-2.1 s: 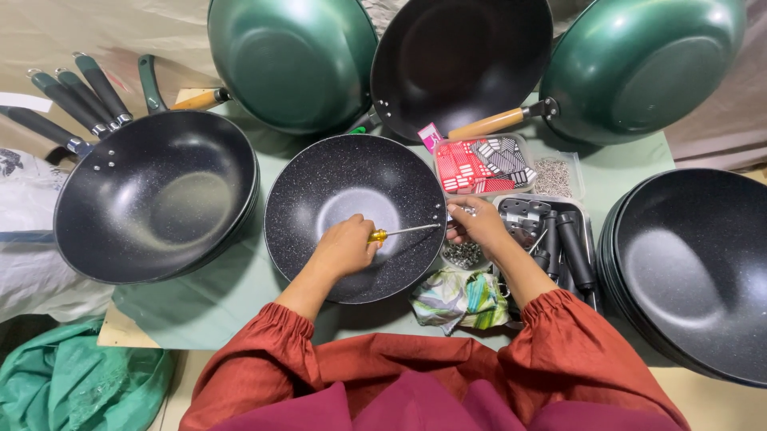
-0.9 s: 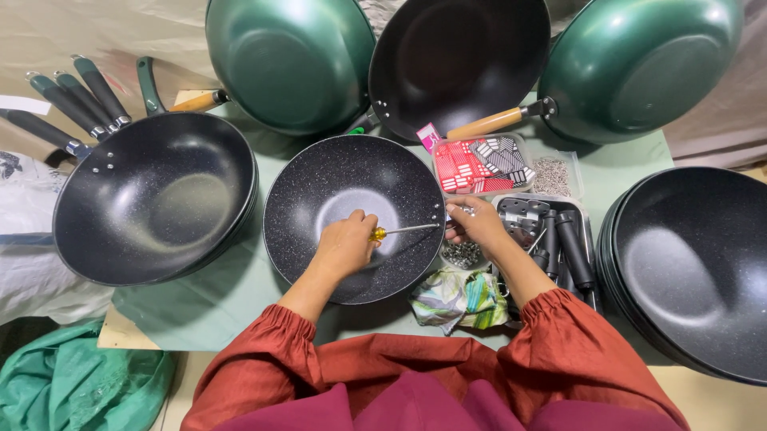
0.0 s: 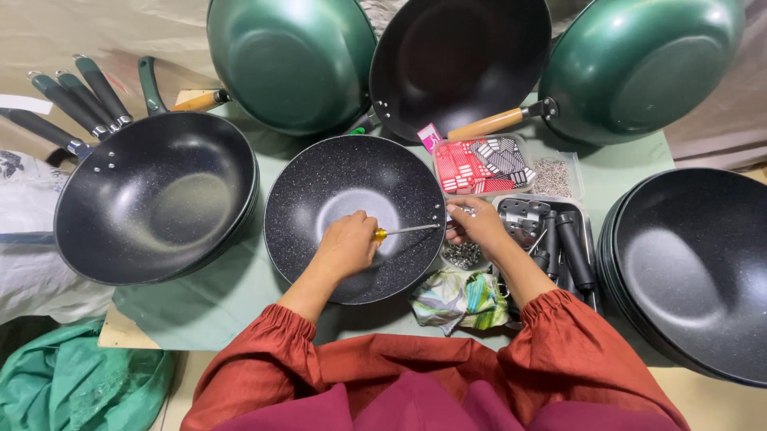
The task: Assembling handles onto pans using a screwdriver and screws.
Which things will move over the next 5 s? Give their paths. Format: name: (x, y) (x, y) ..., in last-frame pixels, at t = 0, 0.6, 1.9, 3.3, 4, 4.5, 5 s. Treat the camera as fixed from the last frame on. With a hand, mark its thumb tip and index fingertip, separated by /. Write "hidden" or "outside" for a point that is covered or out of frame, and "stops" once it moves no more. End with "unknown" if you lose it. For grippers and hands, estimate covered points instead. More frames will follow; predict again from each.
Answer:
yellow-handled screwdriver: (388, 232) (388, 234) (389, 234) (387, 222) (498, 260) (516, 257) (514, 255)
left hand: (376, 246)/(371, 234) (376, 247)/(372, 232) (382, 249)/(374, 234) (390, 237)/(380, 229) (511, 252)/(499, 245) (525, 255)/(520, 253) (517, 257)/(519, 255)
right hand: (449, 208)/(448, 202) (449, 208)/(448, 202) (449, 207)/(448, 201) (457, 210)/(460, 197) (511, 262)/(491, 240) (514, 270)/(516, 237) (516, 255)/(512, 243)

